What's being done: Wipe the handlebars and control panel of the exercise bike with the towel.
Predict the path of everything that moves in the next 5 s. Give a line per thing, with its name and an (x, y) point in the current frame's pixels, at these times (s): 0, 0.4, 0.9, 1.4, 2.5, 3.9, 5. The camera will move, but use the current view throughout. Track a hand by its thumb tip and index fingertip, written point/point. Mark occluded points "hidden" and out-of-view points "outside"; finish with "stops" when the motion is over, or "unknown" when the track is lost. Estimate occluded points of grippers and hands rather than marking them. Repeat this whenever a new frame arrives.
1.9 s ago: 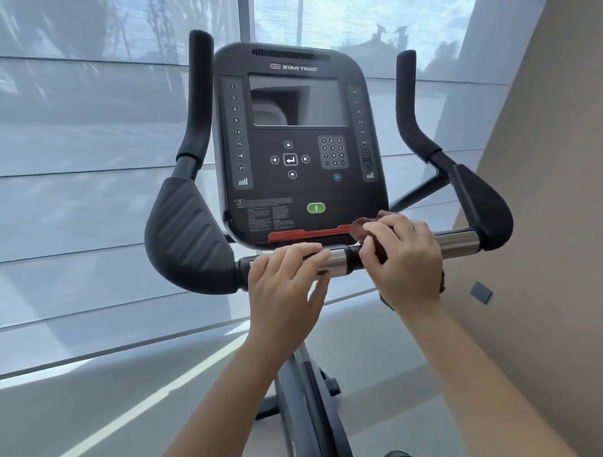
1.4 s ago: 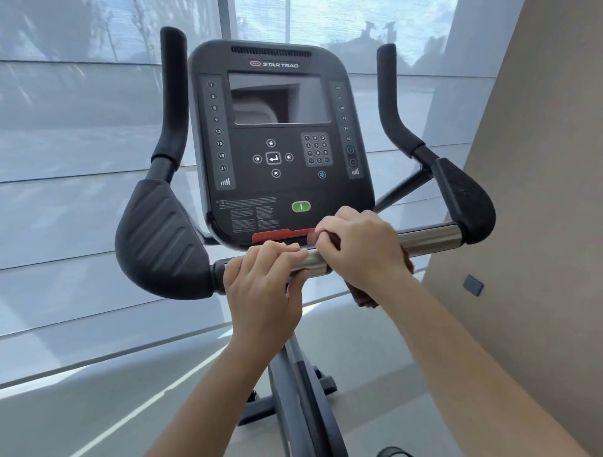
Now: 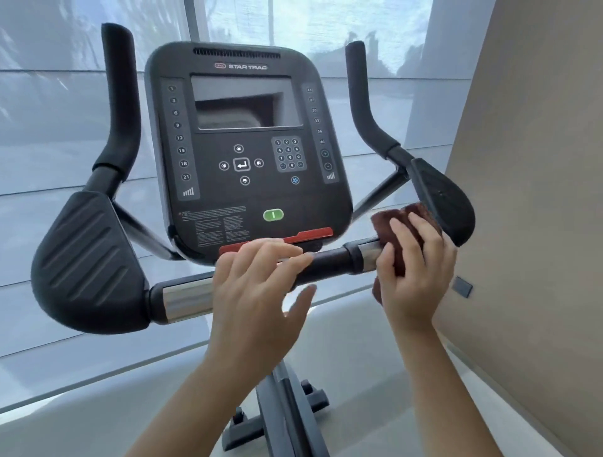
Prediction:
brown towel: (399, 240) (396, 244) (418, 240) (427, 234) (424, 238) hidden hidden
left hand: (309, 280)/(305, 258) (338, 265)/(329, 257) (339, 262)/(330, 257) (340, 255)/(332, 253) (335, 258)/(329, 256) unknown
right hand: (395, 237)/(396, 219) (383, 228)/(376, 217) (400, 215)/(392, 215) (422, 229)/(419, 215) (407, 236)/(411, 218) unknown

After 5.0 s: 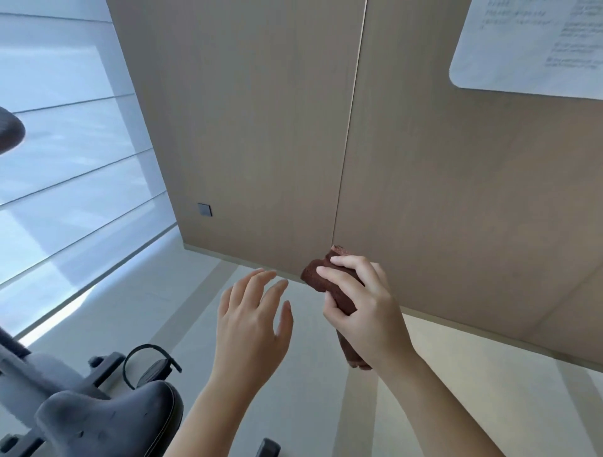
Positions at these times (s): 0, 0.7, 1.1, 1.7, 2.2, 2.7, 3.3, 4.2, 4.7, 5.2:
brown towel: (340, 297) (209, 185) (167, 154) (97, 136) outside (19, 118) outside (5, 127) outside (2, 98)
left hand: (281, 307)/(280, 288) (173, 201)/(166, 192) (120, 156)/(105, 155) (38, 143)/(18, 139) outside outside outside outside outside outside
right hand: (334, 290)/(323, 267) (201, 182)/(190, 171) (157, 154)/(143, 143) (85, 136)/(67, 123) outside outside outside outside outside outside

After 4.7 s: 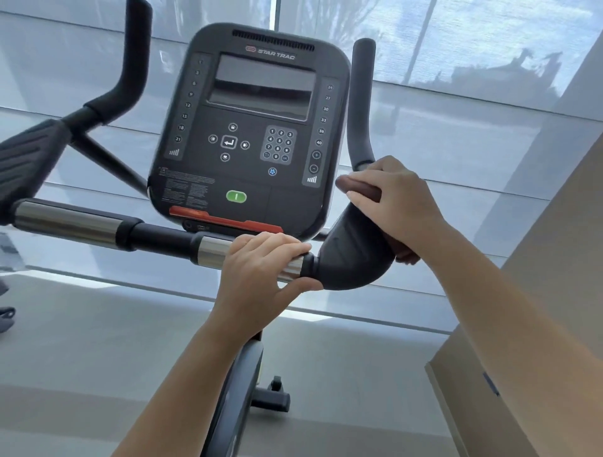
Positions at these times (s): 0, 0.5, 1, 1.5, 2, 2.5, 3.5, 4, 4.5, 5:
brown towel: (379, 209) (406, 218) (410, 273) (395, 260) (346, 291) (399, 225) (395, 109) (387, 172) (372, 102) (381, 92)
left hand: (324, 276)/(302, 252) (331, 279)/(303, 255) (333, 276)/(303, 254) (332, 283)/(304, 253) (327, 264)/(307, 250) (340, 255)/(303, 255) (376, 165)/(359, 127) (363, 162)/(353, 139) (351, 168)/(351, 145) (358, 166)/(353, 148)
right hand: (349, 189)/(342, 177) (395, 190)/(395, 165) (403, 242)/(407, 214) (397, 226)/(402, 197) (331, 275)/(362, 253) (386, 197)/(389, 167) (390, 91)/(395, 67) (376, 155)/(372, 133) (360, 98)/(357, 76) (367, 80)/(364, 55)

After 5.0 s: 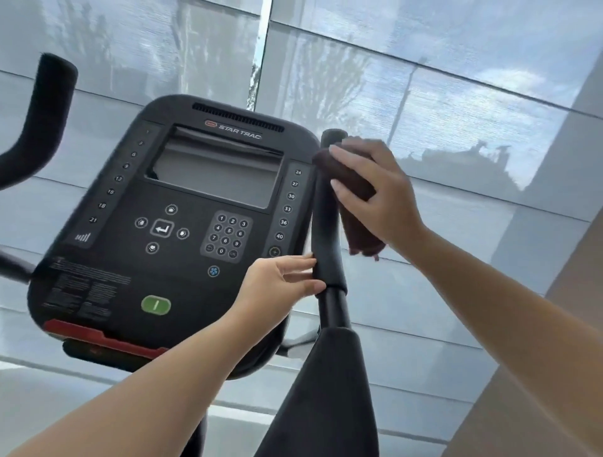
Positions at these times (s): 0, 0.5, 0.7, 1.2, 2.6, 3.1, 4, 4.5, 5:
brown towel: (354, 196) (350, 263) (367, 313) (341, 173) (353, 256) (343, 237) (345, 229) (340, 221) (340, 182)
left hand: (322, 287)/(318, 258) (327, 285)/(321, 262) (327, 285)/(327, 262) (327, 272)/(325, 248) (330, 275)/(327, 247) (325, 270)/(340, 246) (327, 266)/(329, 244) (324, 267)/(323, 242) (329, 258)/(340, 239)
right hand: (336, 180)/(333, 150) (327, 244)/(318, 223) (335, 287)/(322, 262) (340, 150)/(346, 125) (346, 237)/(350, 210) (338, 226)/(345, 202) (342, 216)/(346, 191) (337, 210)/(342, 186) (346, 172)/(346, 148)

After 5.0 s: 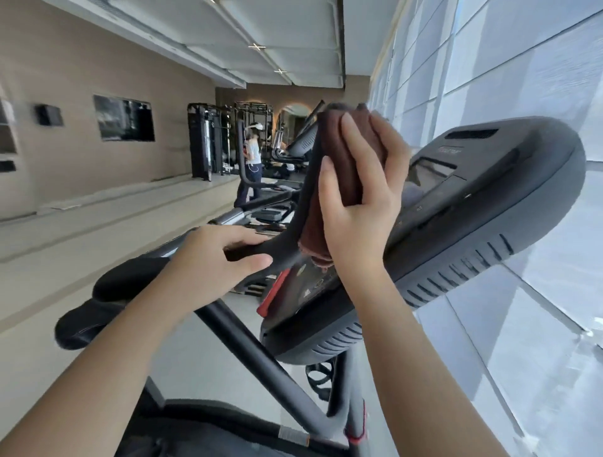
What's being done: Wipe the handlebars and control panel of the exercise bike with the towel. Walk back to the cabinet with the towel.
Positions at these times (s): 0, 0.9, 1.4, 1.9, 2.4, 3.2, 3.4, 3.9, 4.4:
brown towel: (339, 179) (341, 223) (339, 203) (288, 271) (321, 241) (321, 273) (253, 336) outside outside
left hand: (269, 258)/(278, 242) (267, 258)/(281, 240) (262, 256)/(271, 236) (268, 257)/(275, 239) (269, 255)/(269, 233) (252, 272)/(251, 241) (177, 316)/(184, 290) outside outside
right hand: (331, 160)/(347, 125) (330, 196)/(360, 161) (337, 182)/(374, 142) (294, 250)/(323, 234) (320, 212)/(353, 190) (308, 250)/(330, 209) (233, 313)/(237, 264) outside outside

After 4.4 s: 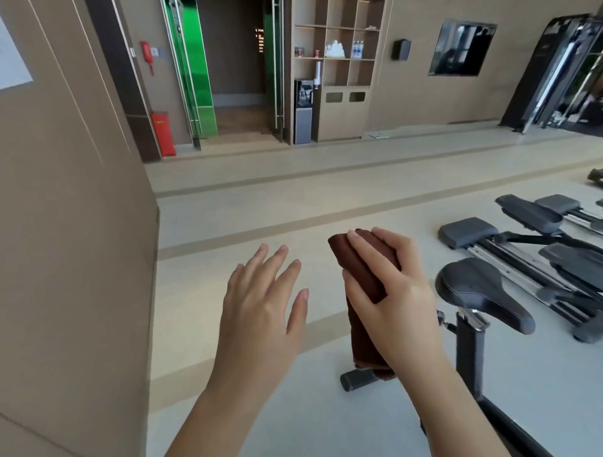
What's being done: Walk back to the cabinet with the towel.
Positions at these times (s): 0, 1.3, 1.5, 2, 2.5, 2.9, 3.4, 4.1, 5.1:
brown towel: (366, 294) (306, 126) (306, 119) (320, 101) (308, 95) (307, 87) (317, 79) (314, 74) (316, 66)
left hand: (302, 289)/(297, 266) (293, 122)/(292, 120) (295, 121)/(294, 117) (311, 101)/(311, 99) (301, 97)/(300, 95) (300, 88)/(300, 86) (312, 78)/(311, 76) (309, 74)/(309, 73) (312, 66)/(311, 65)
right hand: (348, 272)/(351, 233) (301, 123)/(301, 113) (302, 116)/(303, 108) (317, 98)/(318, 91) (304, 93)/(305, 88) (304, 85)/(305, 80) (314, 77)/(315, 73) (312, 72)/(312, 69) (314, 65)/(314, 61)

